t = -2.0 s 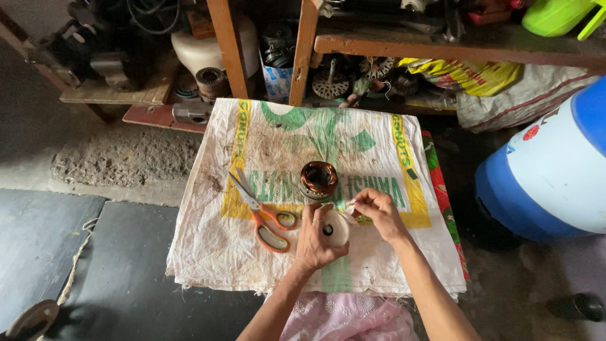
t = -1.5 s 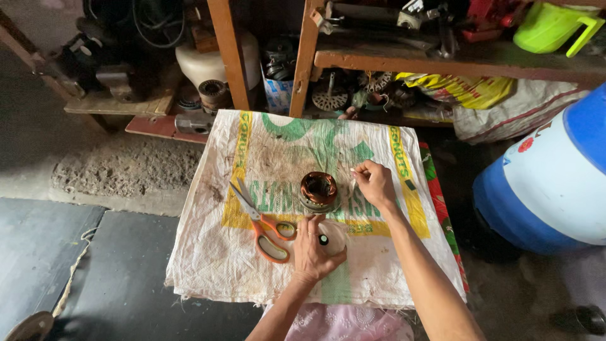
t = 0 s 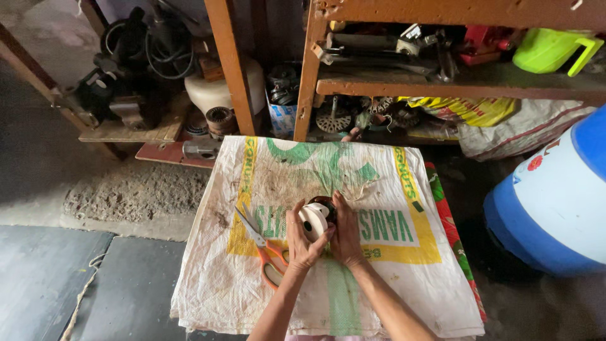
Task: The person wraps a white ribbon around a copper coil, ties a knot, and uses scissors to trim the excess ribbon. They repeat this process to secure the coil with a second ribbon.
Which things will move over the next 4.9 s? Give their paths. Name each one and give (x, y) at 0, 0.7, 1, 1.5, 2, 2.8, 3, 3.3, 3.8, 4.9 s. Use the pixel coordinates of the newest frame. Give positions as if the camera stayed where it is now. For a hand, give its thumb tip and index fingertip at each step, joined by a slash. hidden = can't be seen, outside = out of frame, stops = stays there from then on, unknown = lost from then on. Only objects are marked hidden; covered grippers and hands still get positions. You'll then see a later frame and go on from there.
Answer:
roll of white ribbon: (313, 221) (313, 220) (312, 221) (318, 232) (332, 267) (337, 279) (335, 274) (333, 271) (336, 268) (355, 270)
left hand: (330, 230)/(301, 201) (331, 229)/(301, 201) (331, 230)/(302, 201) (336, 244)/(307, 205) (353, 284)/(327, 233) (331, 233)/(344, 237) (312, 230)/(323, 233) (280, 224)/(294, 220) (224, 215)/(234, 202) (344, 255)/(343, 234)
right hand: (330, 222)/(337, 196) (333, 219)/(344, 194) (332, 218)/(340, 196) (352, 227)/(347, 199) (343, 235)/(348, 235) (340, 234)/(341, 231) (344, 247)/(344, 223) (328, 300)/(343, 238) (326, 280)/(345, 230) (353, 236)/(353, 238)

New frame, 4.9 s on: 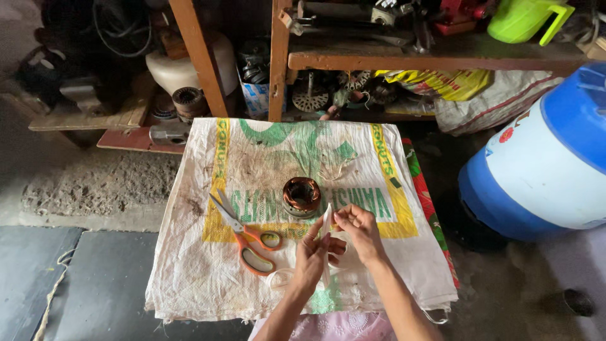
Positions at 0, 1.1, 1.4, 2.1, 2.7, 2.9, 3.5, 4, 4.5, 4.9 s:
left hand: (328, 236)/(326, 215) (326, 231)/(326, 230) (327, 227)/(327, 231) (320, 231)/(322, 229) (320, 228)/(323, 228) stops
right hand: (337, 217)/(337, 219) (332, 221)/(332, 222) (331, 224)/(333, 224) (332, 222)/(333, 224) (329, 228)/(330, 228) (327, 229)/(330, 229) (327, 231)/(329, 232) stops

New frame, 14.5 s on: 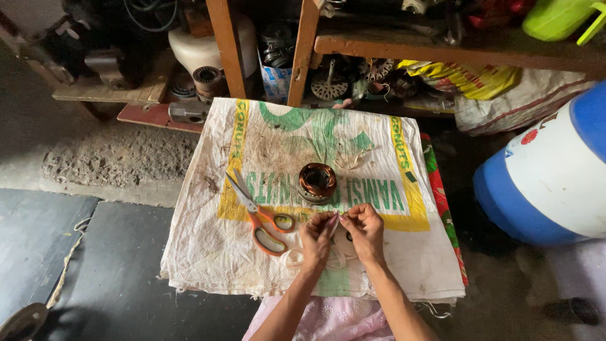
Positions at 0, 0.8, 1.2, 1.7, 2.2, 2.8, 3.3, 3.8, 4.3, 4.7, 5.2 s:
right hand: (342, 217)/(350, 214) (339, 223)/(347, 214) (342, 222)/(343, 222) (342, 217)/(346, 219) (339, 216)/(346, 214) (347, 213)/(343, 212) (354, 208)/(352, 210) (349, 212)/(348, 215) (345, 213)/(343, 213) (346, 209)/(344, 211) (342, 215)/(342, 218)

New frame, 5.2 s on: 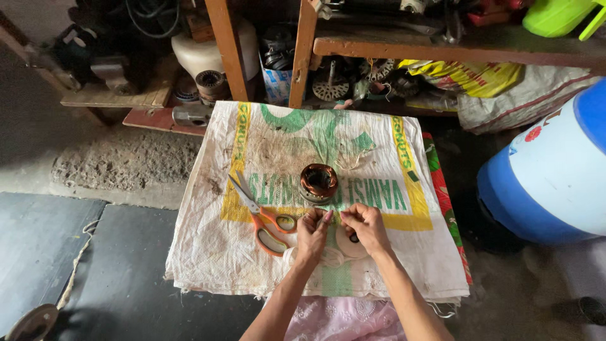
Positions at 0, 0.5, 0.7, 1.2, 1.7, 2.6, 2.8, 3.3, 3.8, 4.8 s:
right hand: (341, 214)/(342, 217) (349, 203)/(347, 203) (339, 208)/(340, 212) (340, 209)/(342, 215) (339, 216)/(338, 219) (340, 210)/(342, 214) (342, 208)/(344, 214) (338, 213)/(335, 215) stops

